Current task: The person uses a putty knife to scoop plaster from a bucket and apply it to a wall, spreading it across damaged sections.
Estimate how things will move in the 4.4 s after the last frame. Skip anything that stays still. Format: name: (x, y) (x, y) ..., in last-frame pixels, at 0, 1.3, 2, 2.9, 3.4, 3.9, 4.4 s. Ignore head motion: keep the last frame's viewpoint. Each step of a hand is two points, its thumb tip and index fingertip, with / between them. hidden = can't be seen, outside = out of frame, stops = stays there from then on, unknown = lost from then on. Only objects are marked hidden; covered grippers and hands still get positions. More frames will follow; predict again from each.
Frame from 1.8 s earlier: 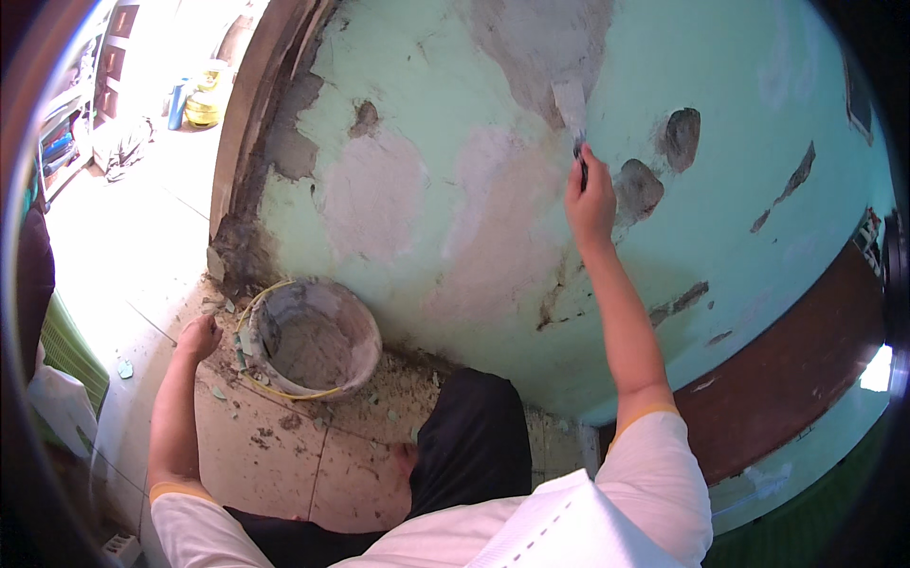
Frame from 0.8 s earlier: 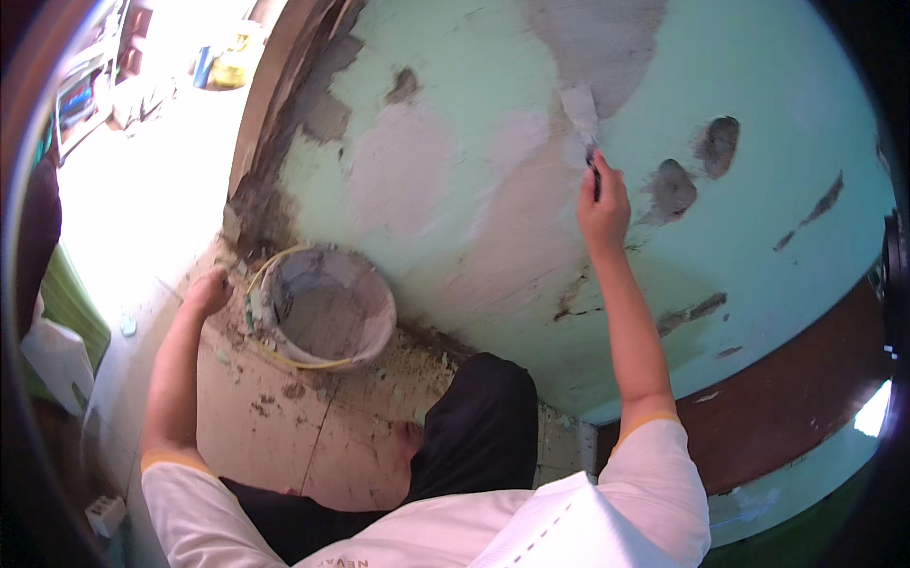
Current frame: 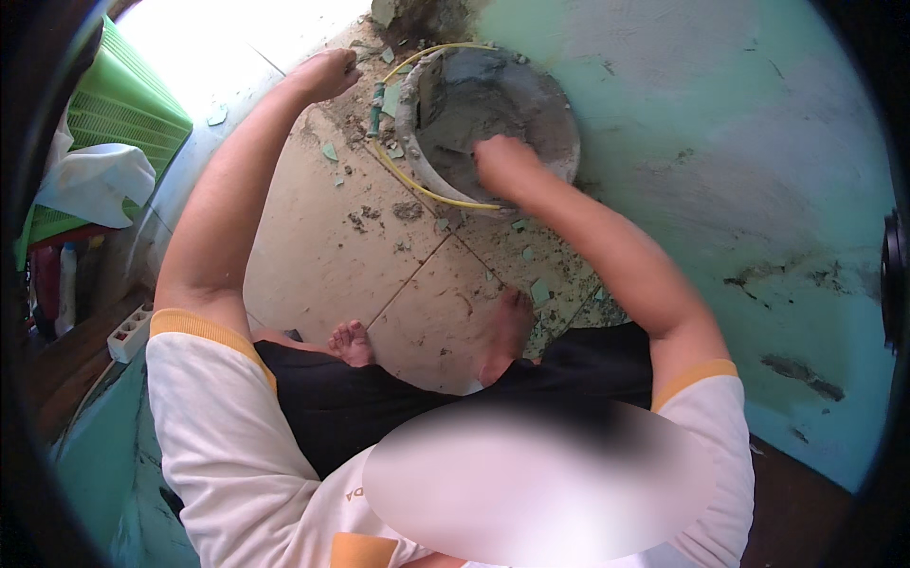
putty knife with dark handle: (468, 153) (520, 151) hidden hidden hidden hidden hidden
right hand: (487, 158)/(486, 159) (557, 176)/(539, 182) unknown

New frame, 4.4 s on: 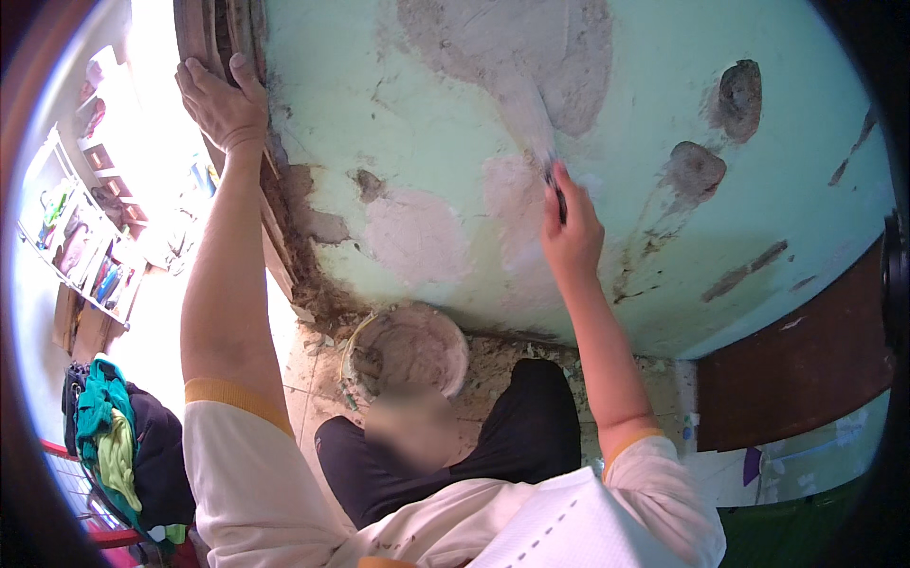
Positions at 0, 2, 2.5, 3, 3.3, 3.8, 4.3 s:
putty knife with dark handle: (542, 146) (415, 350) (411, 370) (425, 362) (525, 194) (607, 36) (616, 62)
right hand: (551, 191)/(559, 166) (417, 373)/(419, 374) (419, 368)/(428, 373) (462, 355)/(462, 365) (560, 234)/(545, 229) (624, 100)/(629, 63) (623, 119)/(628, 84)

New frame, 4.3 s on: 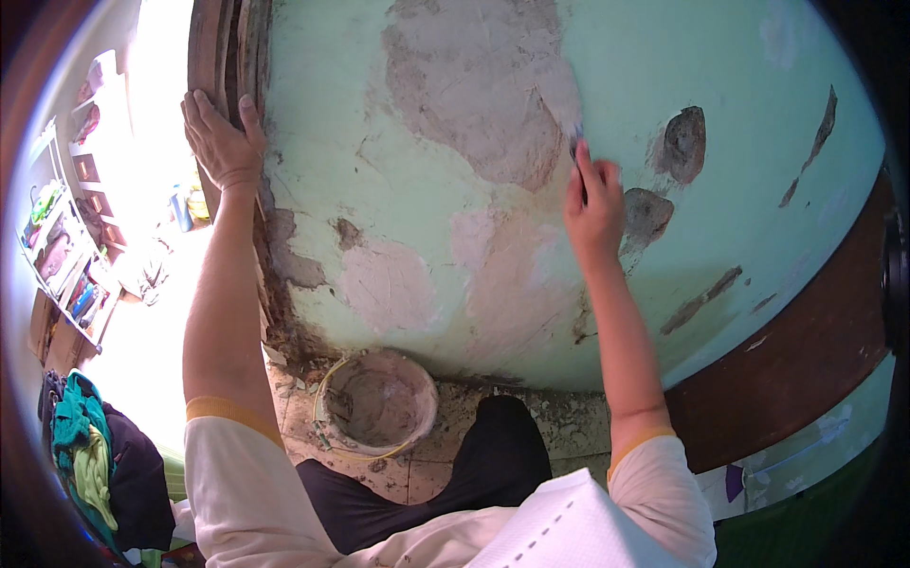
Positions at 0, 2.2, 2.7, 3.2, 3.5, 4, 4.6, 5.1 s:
putty knife with dark handle: (570, 122) (381, 423) (388, 415) (407, 398) (469, 258) (565, 68) (574, 125) (559, 79)
right hand: (576, 173)/(580, 141) (385, 426)/(388, 426) (403, 408)/(403, 413) (441, 396)/(438, 404) (500, 280)/(492, 288) (578, 111)/(580, 84) (577, 175)/(581, 151) (565, 126)/(568, 102)

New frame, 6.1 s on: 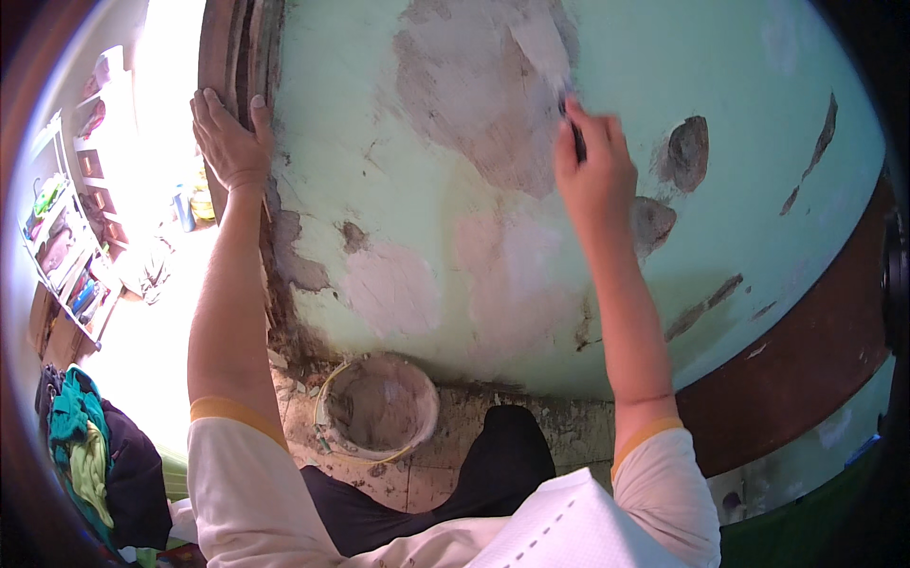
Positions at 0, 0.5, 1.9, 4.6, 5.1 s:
putty knife with dark handle: (557, 80) (529, 37) (559, 97) (385, 426) (377, 424)
right hand: (568, 131)/(570, 105) (541, 84)/(543, 58) (567, 148)/(568, 121) (385, 426)/(387, 426) (385, 416)/(388, 419)

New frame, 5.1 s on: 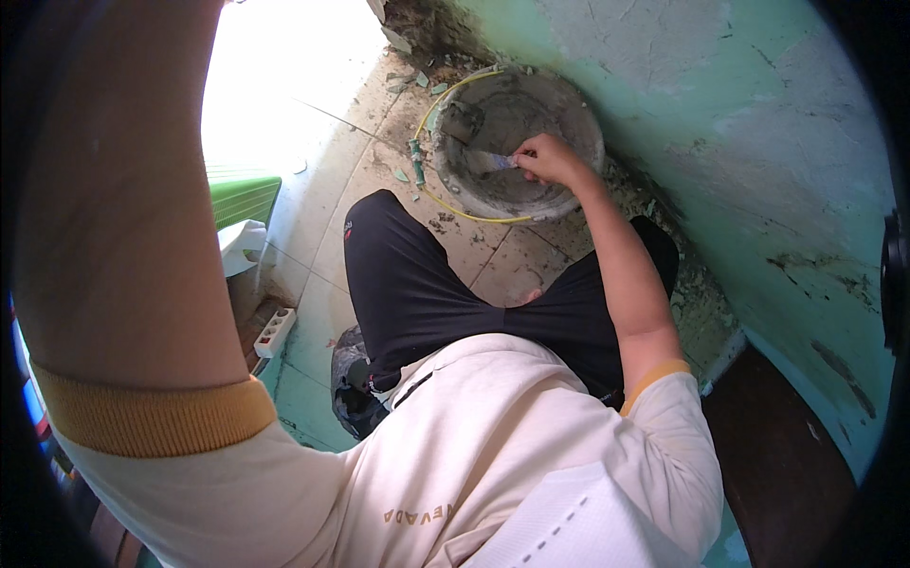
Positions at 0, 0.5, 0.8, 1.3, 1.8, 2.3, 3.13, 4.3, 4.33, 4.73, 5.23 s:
putty knife with dark handle: (500, 162) (552, 150) (739, 31) hidden hidden hidden hidden hidden hidden hidden hidden
right hand: (515, 157)/(517, 160) (596, 156)/(590, 170) (783, 109)/(754, 95) unknown

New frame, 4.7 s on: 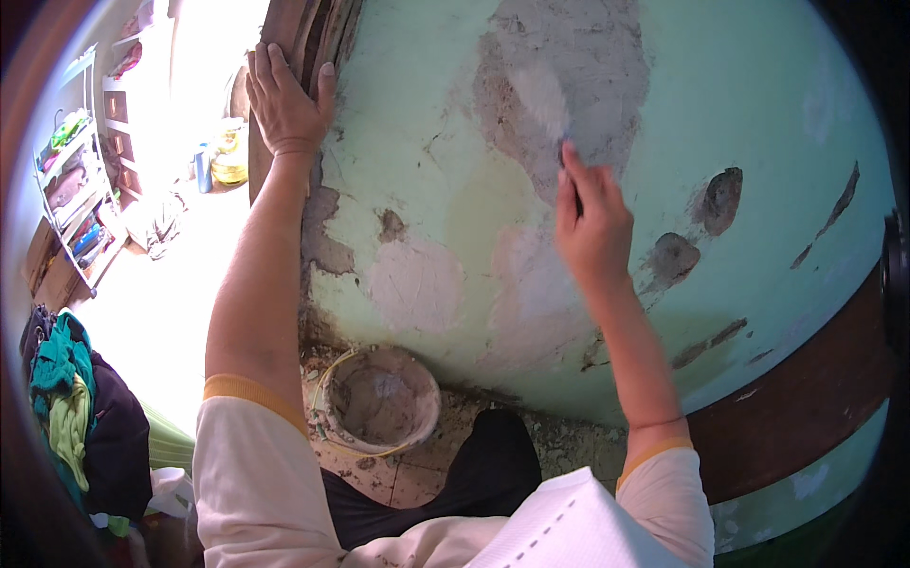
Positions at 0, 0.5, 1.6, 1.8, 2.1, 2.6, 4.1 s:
putty knife with dark handle: (557, 129) (565, 106) (514, 108) (509, 174) (565, 89) (550, 142) (627, 109)
right hand: (565, 172)/(567, 141) (564, 154)/(569, 123) (515, 167)/(516, 132) (515, 217)/(521, 188) (571, 128)/(579, 102) (562, 171)/(564, 145) (636, 160)/(633, 121)

